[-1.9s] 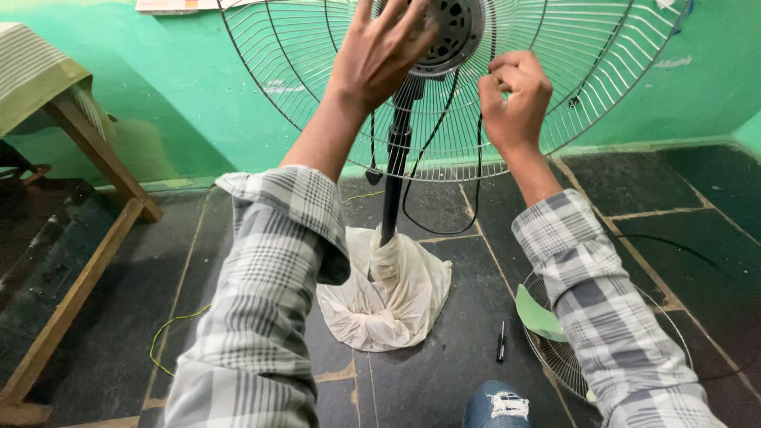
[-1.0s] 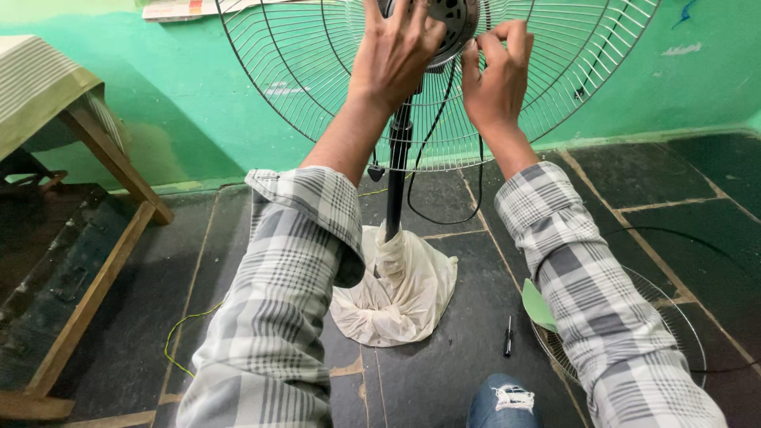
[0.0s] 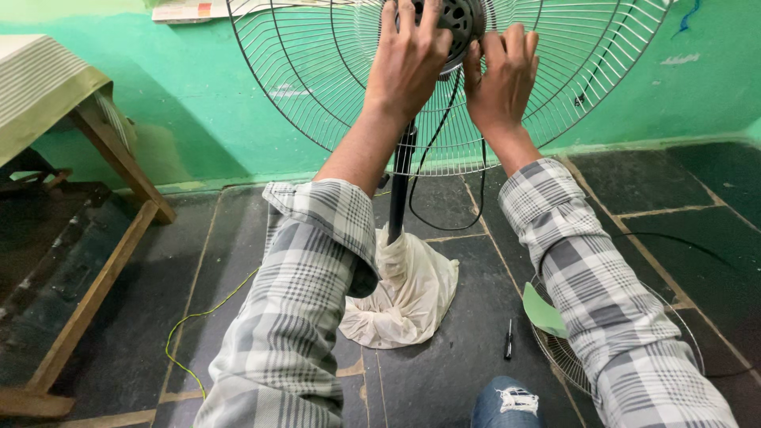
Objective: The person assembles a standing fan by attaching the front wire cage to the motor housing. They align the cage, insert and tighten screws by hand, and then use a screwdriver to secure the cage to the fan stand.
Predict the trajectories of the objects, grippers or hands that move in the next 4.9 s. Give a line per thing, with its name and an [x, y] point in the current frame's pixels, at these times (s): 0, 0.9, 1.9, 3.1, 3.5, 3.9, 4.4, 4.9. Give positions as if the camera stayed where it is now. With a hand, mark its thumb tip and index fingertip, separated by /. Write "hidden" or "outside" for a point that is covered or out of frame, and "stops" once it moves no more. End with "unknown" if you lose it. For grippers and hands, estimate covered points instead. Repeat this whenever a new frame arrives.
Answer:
rear wire fan cage: [445, 56] [447, 62] [418, 76] [411, 75] [412, 75] [413, 75] [416, 74] [420, 73]
right hand: [472, 42]/[483, 54] [480, 40]/[490, 47] [469, 37]/[481, 49] [472, 46]/[476, 35] [467, 43]/[476, 41] [466, 36]/[472, 35] [465, 30]/[473, 37] [476, 29]/[471, 50]

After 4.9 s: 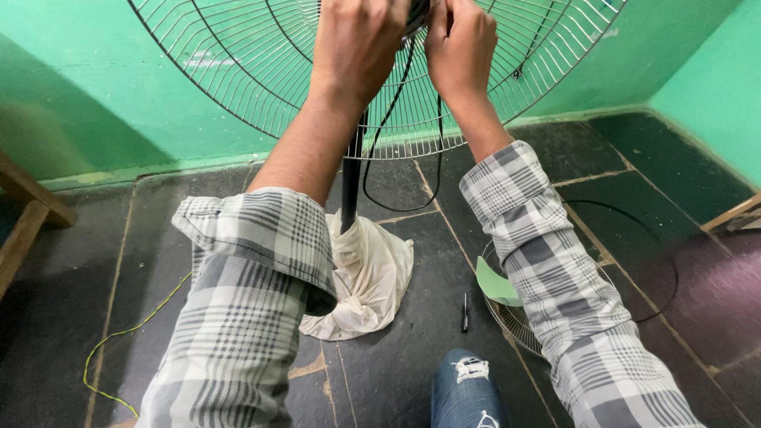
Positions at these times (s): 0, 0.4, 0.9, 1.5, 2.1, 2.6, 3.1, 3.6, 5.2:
rear wire fan cage: [378, 43] [380, 43] [382, 44] [384, 43] [381, 41] [380, 39] [378, 36] [380, 34] [332, 120]
left hand: [380, 15]/[391, 2] [380, 15]/[391, 0] [382, 16]/outside [384, 18]/outside [377, 14]/outside [378, 13]/outside [378, 13]/outside [382, 15]/outside [426, 152]/[426, 139]
right hand: outside/[432, 19] outside/[442, 21] outside/[440, 11] outside/[440, 13] outside/[444, 11] outside/[441, 8] outside/[441, 8] [421, 1]/[448, 7] [428, 217]/[430, 220]

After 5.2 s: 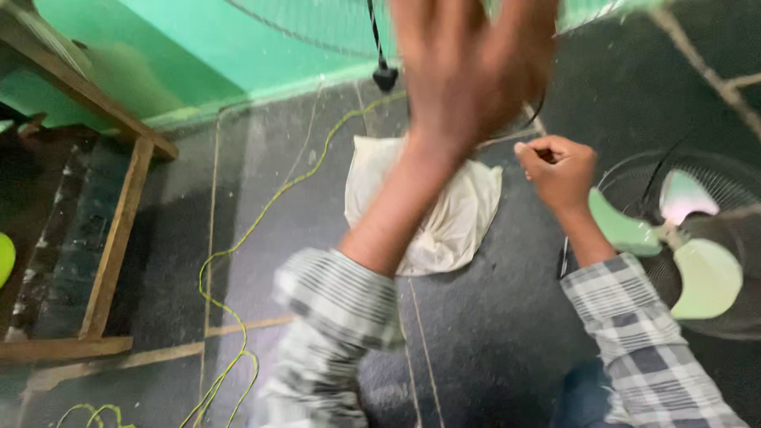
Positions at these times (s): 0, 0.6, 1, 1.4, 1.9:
rear wire fan cage: [369, 18] [369, 18] [369, 18] [369, 18] outside
left hand: [519, 51]/[519, 28] [499, 270]/[494, 256] [492, 272]/[490, 261] [464, 184]/[463, 182] outside
right hand: [523, 145]/[525, 149] [549, 247]/[554, 236] [525, 251]/[529, 238] [493, 203]/[495, 191] [511, 46]/[566, 1]

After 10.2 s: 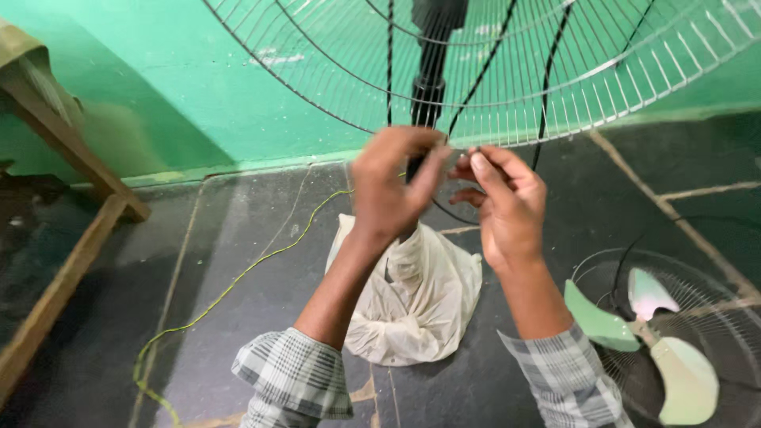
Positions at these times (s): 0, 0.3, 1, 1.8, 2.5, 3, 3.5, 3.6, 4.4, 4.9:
rear wire fan cage: [487, 53] [464, 33] [459, 37] [453, 37] [448, 29] [443, 33] [439, 34] [438, 33] [438, 33] [437, 42]
small metal screw: [464, 153] [428, 156] hidden hidden hidden hidden hidden hidden hidden hidden
left hand: [428, 145]/[417, 134] [307, 112]/[290, 108] [319, 118]/[324, 116] stops
right hand: [479, 164]/[473, 153] [437, 153]/[439, 139] outside outside outside outside outside outside outside outside

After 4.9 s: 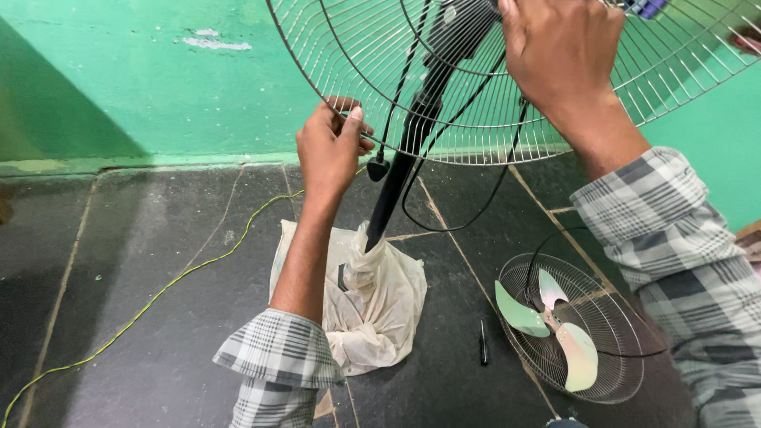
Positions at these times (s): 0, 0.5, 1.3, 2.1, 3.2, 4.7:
rear wire fan cage: [503, 57] [503, 54] [508, 42] [510, 44] [478, 86] [478, 86]
black-handled screwdriver: [483, 344] [483, 344] [483, 344] [483, 344] [483, 344] [446, 305]
left hand: [355, 110]/[356, 108] [351, 107]/[352, 107] [351, 107]/[352, 107] [352, 109]/[353, 109] [384, 159]/[375, 167] [413, 176]/[406, 191]
right hand: [508, 16]/[521, 12] [502, 14]/[523, 18] [495, 12]/[522, 26] [498, 17]/[529, 24] [486, 98]/[506, 116] [452, 315]/[437, 307]

